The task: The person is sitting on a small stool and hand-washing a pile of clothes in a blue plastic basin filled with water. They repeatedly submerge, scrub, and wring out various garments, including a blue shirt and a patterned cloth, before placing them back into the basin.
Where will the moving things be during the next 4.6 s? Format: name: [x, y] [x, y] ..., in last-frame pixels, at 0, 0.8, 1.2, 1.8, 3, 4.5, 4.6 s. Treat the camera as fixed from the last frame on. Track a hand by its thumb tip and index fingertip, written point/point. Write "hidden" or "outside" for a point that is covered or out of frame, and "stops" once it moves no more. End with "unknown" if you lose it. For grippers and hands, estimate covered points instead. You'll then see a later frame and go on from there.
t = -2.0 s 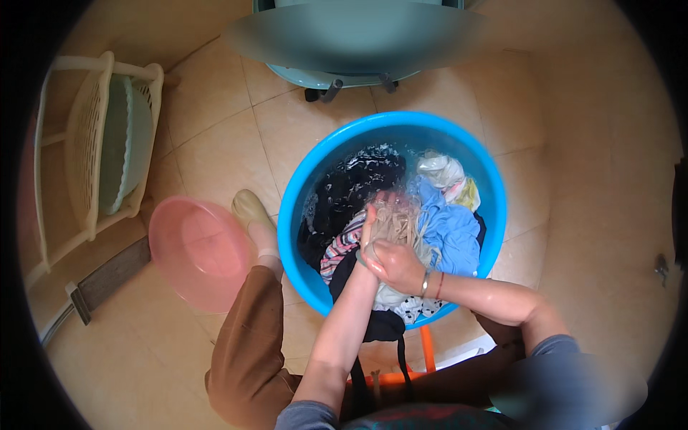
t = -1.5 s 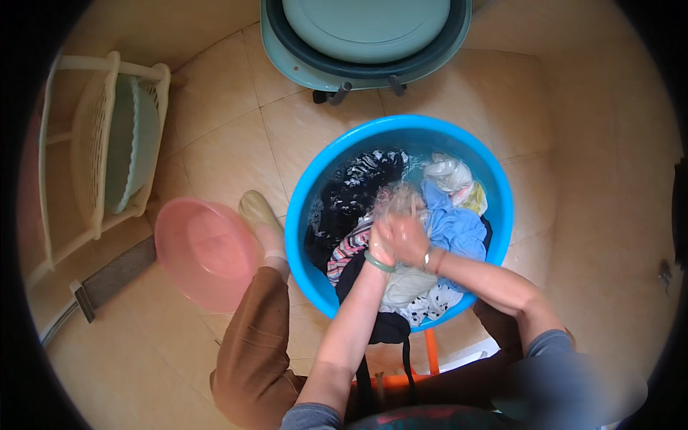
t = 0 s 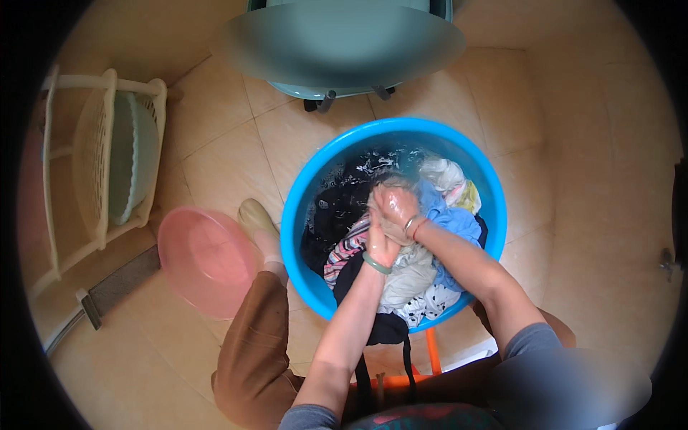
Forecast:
small beige garment: [389, 220] [403, 225] [459, 302] [408, 208] [427, 234] [417, 203] [402, 197]
left hand: [371, 205]/[388, 194] [365, 206]/[393, 190] [435, 277]/[438, 293] [377, 214]/[375, 198] [403, 213]/[415, 211] [381, 213]/[385, 199] [383, 208]/[379, 193]
right hand: [373, 198]/[383, 201] [387, 271]/[389, 266] [422, 352]/[439, 348] [430, 204]/[434, 175] [436, 205]/[441, 209] [444, 185]/[445, 181] [428, 198]/[426, 189]

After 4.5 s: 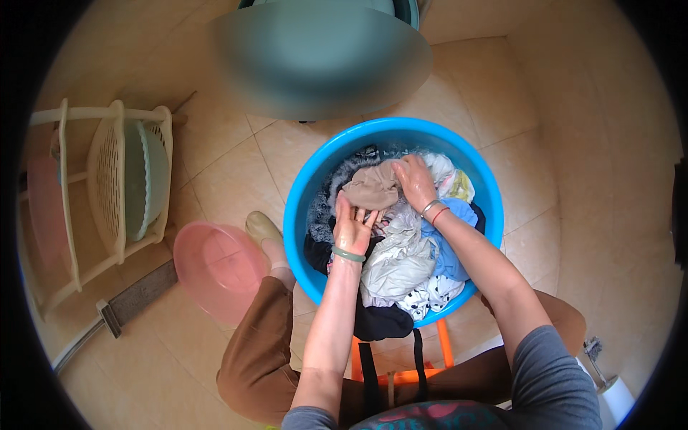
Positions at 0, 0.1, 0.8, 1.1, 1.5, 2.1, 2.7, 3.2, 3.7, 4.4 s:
small beige garment: [373, 187] [362, 184] [390, 222] [393, 218] [367, 186] [369, 214] [383, 213] [370, 189] [342, 409] outside
left hand: [342, 197]/[347, 187] [346, 195]/[344, 183] [368, 195]/[390, 213] [364, 205]/[374, 221] [336, 197]/[345, 188] [351, 189]/[375, 192] [353, 192]/[367, 188] [359, 195]/[346, 181] [330, 338]/[352, 332] unknown
right hand: [393, 169]/[397, 166] [384, 183]/[383, 175] [358, 280]/[371, 269] [373, 247]/[382, 246] [389, 169]/[392, 160] [345, 279]/[349, 270] [392, 179]/[397, 183] [385, 183]/[389, 177] outside outside

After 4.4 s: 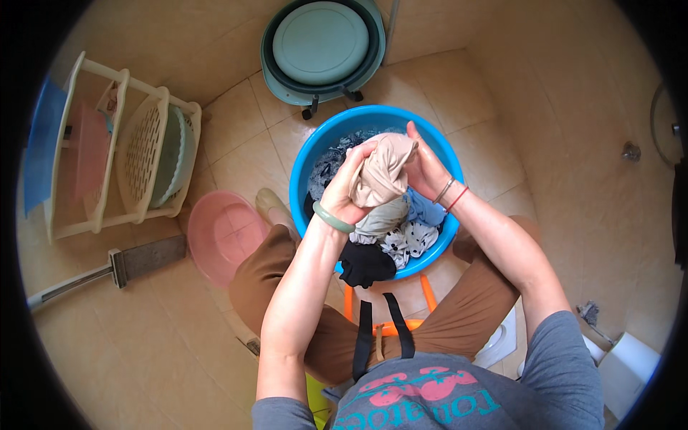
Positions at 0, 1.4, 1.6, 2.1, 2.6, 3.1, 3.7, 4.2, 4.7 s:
small beige garment: [383, 170] [361, 179] [369, 176] [406, 182] [409, 173] hidden hidden hidden [292, 172]
left hand: [368, 145]/[387, 141] [313, 157]/[324, 156] [328, 153]/[336, 153] [390, 155]/[401, 161] [412, 165]/[406, 157] [396, 168]/[393, 162] [382, 158]/[380, 157] [370, 166]/[369, 164] [236, 194]/[250, 178]
right hand: [411, 123]/[376, 139] [334, 174]/[321, 169] [342, 142]/[345, 121] [364, 144]/[354, 136] [354, 113]/[339, 120] [351, 101]/[355, 129] [351, 95]/[356, 125] [340, 108]/[348, 135] [228, 167]/[237, 156]

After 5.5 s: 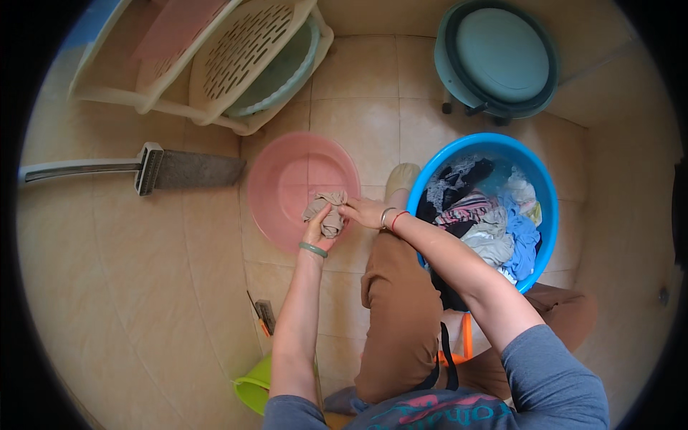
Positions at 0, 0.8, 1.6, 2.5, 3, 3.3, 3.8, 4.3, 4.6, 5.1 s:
small beige garment: [327, 212] [394, 213] stops
light blue garment: [521, 239] [521, 239] [521, 239] [521, 239] [521, 239] [521, 239] [521, 239] [636, 243] [642, 224] [610, 223]
pink and black striped garment: [466, 210] [466, 210] [614, 238] [632, 229] stops
pale grey garment: [489, 239] [489, 239] [489, 239] [515, 251] [521, 230] [536, 222] [538, 228] [545, 228] [559, 246] [574, 255]
left hand: [328, 204]/[336, 199] [505, 166]/[488, 161] [562, 255]/[556, 225] [585, 246]/[580, 227] [594, 221]/[584, 220] [585, 262]/[596, 235] [555, 254]/[579, 232] [584, 242]/[574, 236] [590, 252]/[579, 246] [596, 218]/[593, 218]
right hand: [339, 209]/[338, 202] [538, 192]/[530, 183] [592, 240]/[589, 242] [598, 275]/[599, 265] [606, 255]/[602, 242] [590, 268]/[593, 263] [589, 265]/[595, 250] [640, 246]/[639, 234] [646, 226]/[645, 213] [613, 247]/[612, 242]

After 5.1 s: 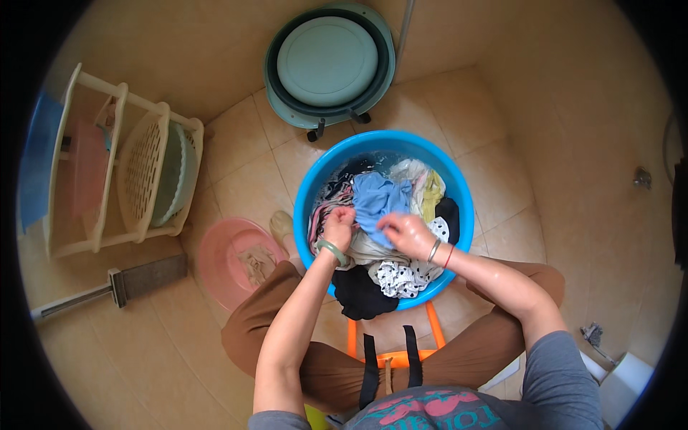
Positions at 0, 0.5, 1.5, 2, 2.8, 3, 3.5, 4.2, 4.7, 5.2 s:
light blue garment: [380, 203] [376, 237] [394, 279] [397, 237] [425, 236] [433, 255] [420, 241] [431, 222] [387, 227] [429, 225]
left hand: [353, 210]/[354, 211] [340, 204]/[351, 200] [338, 216]/[379, 235] [363, 214]/[376, 228] [377, 213]/[387, 224] [401, 215]/[416, 216] [376, 211]/[395, 208] [430, 218]/[426, 216] [356, 190]/[370, 177] [396, 189]/[408, 191]
right hand: [386, 232]/[379, 227] [407, 208]/[409, 204] [363, 328]/[369, 311] [366, 264]/[372, 263] [380, 261]/[385, 243] [411, 206]/[416, 207] [431, 189]/[431, 196] [426, 229]/[424, 205] [373, 272]/[371, 220] [408, 177]/[411, 182]

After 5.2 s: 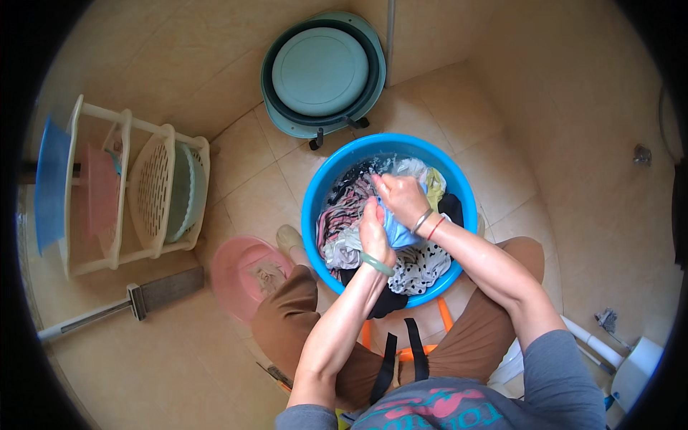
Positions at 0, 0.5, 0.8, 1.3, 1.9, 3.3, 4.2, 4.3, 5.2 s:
light blue garment: [398, 227] [400, 223] [395, 232] [402, 228] [360, 228] [390, 217] [398, 221] [396, 221] [380, 223]
left hand: [367, 197]/[379, 198] [356, 200]/[365, 206] [367, 205]/[378, 205] [378, 203]/[378, 205] [308, 215]/[303, 197] [365, 210]/[378, 213] [375, 226]/[373, 219] [377, 237]/[377, 227] [380, 225]/[376, 215]
right hand: [373, 187]/[378, 191] [365, 214]/[371, 215] [379, 199]/[380, 197] [391, 187]/[396, 198] [396, 229]/[391, 210] [374, 244]/[376, 236] [412, 193]/[406, 185] [409, 197]/[403, 189] [396, 247]/[386, 208]

